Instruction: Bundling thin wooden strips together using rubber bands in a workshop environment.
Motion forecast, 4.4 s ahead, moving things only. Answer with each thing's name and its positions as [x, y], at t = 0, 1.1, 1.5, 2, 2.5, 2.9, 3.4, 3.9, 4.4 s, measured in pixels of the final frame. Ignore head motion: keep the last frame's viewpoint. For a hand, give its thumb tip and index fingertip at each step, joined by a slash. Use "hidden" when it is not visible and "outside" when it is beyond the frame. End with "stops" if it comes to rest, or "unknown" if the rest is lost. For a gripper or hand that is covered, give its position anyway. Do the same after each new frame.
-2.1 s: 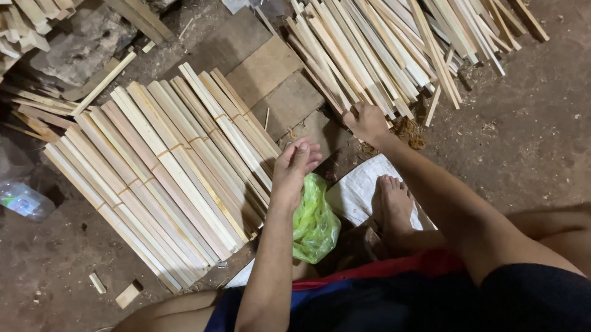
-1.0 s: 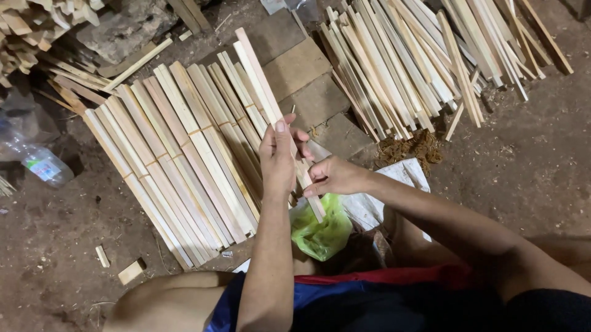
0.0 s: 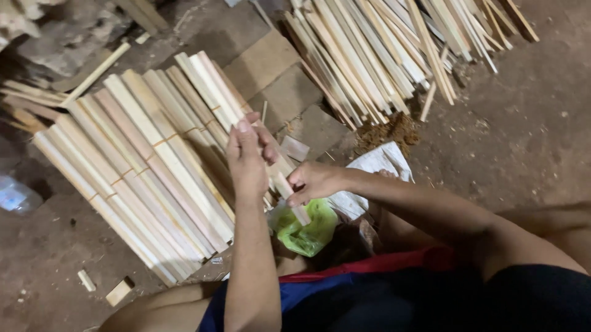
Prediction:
pink and cream wooden strip bundle: [252, 138] [284, 143] [294, 149] [296, 155] [311, 167] [274, 155] [328, 166] [299, 156] [316, 99]
orange rubber band: hidden hidden [331, 100] [306, 120] [322, 108] [313, 115] [303, 124] [293, 132] [314, 73]
left hand: [239, 123]/[257, 114] [275, 121]/[290, 123] [308, 125]/[299, 120] [313, 141]/[312, 146] [331, 146]/[328, 144] [266, 123]/[281, 148] [347, 149]/[341, 150] [312, 147]/[300, 138] [318, 138]/[330, 148]
right hand: [292, 206]/[302, 197] [370, 132]/[374, 135] [334, 101]/[335, 100] [314, 95]/[314, 106] [334, 100]/[320, 107] [307, 101]/[280, 89] [392, 7]/[353, 32] [298, 100]/[307, 100] [305, 69]/[306, 80]

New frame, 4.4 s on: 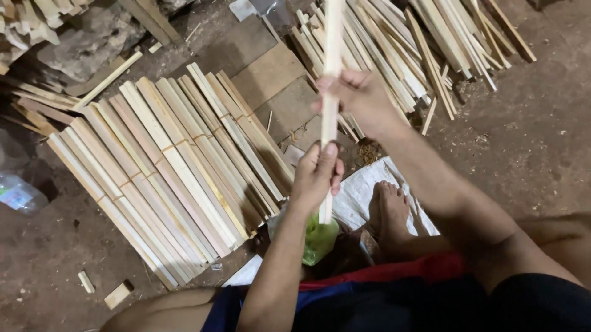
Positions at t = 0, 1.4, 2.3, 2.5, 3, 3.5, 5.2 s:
pink and cream wooden strip bundle: [330, 106] [222, 153] [228, 135] stops
pale cream wooden strip bundle: hidden hidden hidden hidden hidden [336, 78] [287, 152]
orange rubber band: [330, 81] [214, 134] [222, 124] stops
left hand: [329, 144]/[340, 155] [231, 151]/[221, 148] [270, 129]/[287, 123] [274, 126]/[298, 116] [308, 137]/[316, 131] [304, 137]/[307, 132] [278, 132]/[283, 127]
right hand: [321, 77]/[322, 87] [251, 167]/[241, 154] [276, 139]/[268, 131] [319, 121]/[319, 129] [365, 120]/[368, 121] [351, 113]/[349, 113] [377, 112]/[385, 111]

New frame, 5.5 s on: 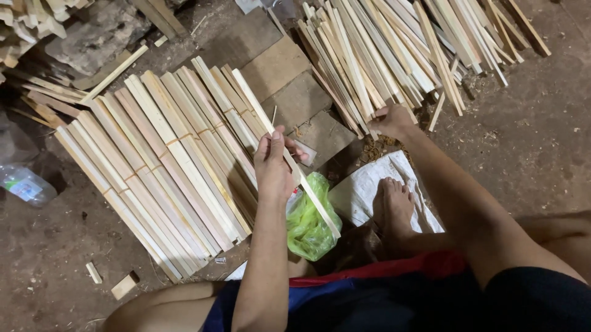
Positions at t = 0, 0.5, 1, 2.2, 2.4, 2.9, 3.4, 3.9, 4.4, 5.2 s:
pale cream wooden strip bundle: [286, 153] [280, 149] [243, 139] [284, 150] [293, 151] [298, 157] [310, 162] [310, 166] [321, 176] [302, 160]
orange rubber band: hidden hidden hidden hidden hidden hidden [338, 116] [318, 127] [354, 87] hidden
left hand: [276, 131]/[283, 126] [265, 130]/[271, 124] [230, 131]/[233, 125] [268, 122]/[276, 122] [284, 125]/[287, 121] [290, 126]/[297, 124] [314, 129]/[313, 128] [315, 138]/[321, 140] [345, 156]/[347, 152] [303, 134]/[307, 136]
right hand: [366, 125]/[377, 116] [342, 126]/[346, 115] [311, 204]/[305, 192] [325, 146]/[328, 146] [389, 128]/[389, 128] [390, 142]/[391, 143] [344, 122]/[349, 120] [321, 109]/[320, 116] [358, 72]/[365, 87] [351, 56]/[347, 88]

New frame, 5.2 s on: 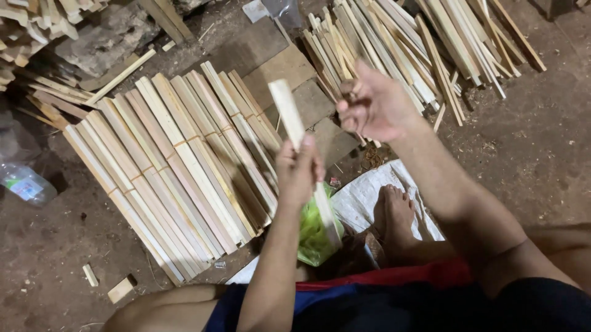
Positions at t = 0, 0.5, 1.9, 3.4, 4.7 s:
pale cream wooden strip bundle: [307, 163] [334, 180] [343, 104] [229, 143] [232, 132]
orange rubber band: hidden hidden [348, 80] [221, 129] [226, 122]
left hand: [308, 137]/[312, 140] [359, 158]/[349, 162] [339, 149]/[345, 157] [234, 160]/[228, 153] [325, 140]/[326, 138]
right hand: [359, 62]/[354, 93] [379, 67]/[370, 79] [346, 65]/[344, 71] [244, 141]/[237, 139] [368, 119]/[368, 121]

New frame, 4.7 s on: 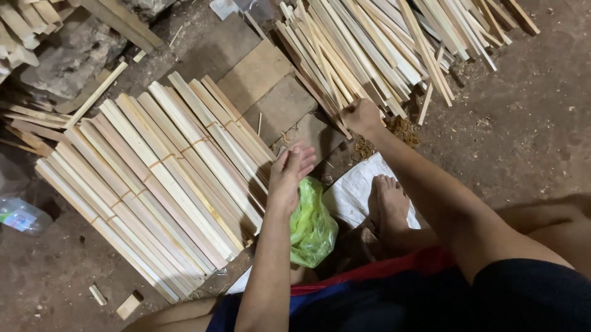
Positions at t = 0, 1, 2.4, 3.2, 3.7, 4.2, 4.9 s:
pinkish tan wooden strip bundle: [331, 74] [263, 150] [229, 152] [254, 174] [300, 185] [303, 179] [296, 174]
left hand: [297, 148]/[300, 143] [259, 144]/[266, 138] [223, 150]/[225, 144] [228, 144]/[235, 138] [299, 149]/[306, 149] [304, 144]/[308, 149] [294, 143]/[301, 140]
right hand: [345, 114]/[345, 115] [335, 125]/[339, 126] [297, 196]/[296, 189] [292, 195]/[289, 188] [296, 106]/[286, 93] [379, 90]/[382, 88] [381, 134]/[381, 132]

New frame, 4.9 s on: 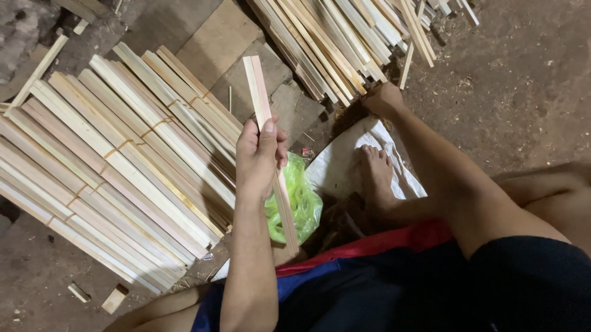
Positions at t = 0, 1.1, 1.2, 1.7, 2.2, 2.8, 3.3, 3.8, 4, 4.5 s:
pinkish tan wooden strip bundle: [272, 155] [275, 163] [268, 164] [272, 171] [276, 170] [284, 164] [284, 160] [315, 78] [293, 72] [278, 75]
orange rubber band: hidden [278, 119] [269, 120] [278, 101] [261, 130] [263, 126] [266, 122] [324, 20] [289, 30] [274, 50]
left hand: [267, 121]/[276, 117] [268, 125]/[273, 115] [260, 125]/[270, 120] [273, 135]/[282, 135] [268, 128]/[274, 126] [296, 135]/[293, 137] [290, 130]/[278, 122] [308, 138]/[314, 149] [301, 131]/[312, 141] [289, 132]/[302, 143]
right hand: [365, 104]/[366, 101] [281, 116]/[284, 113] [274, 120]/[279, 118] [285, 70]/[287, 84] [280, 122]/[268, 125] outside/[277, 37] [271, 108]/[268, 105] outside [284, 27]/[280, 35] [267, 50]/[269, 59]

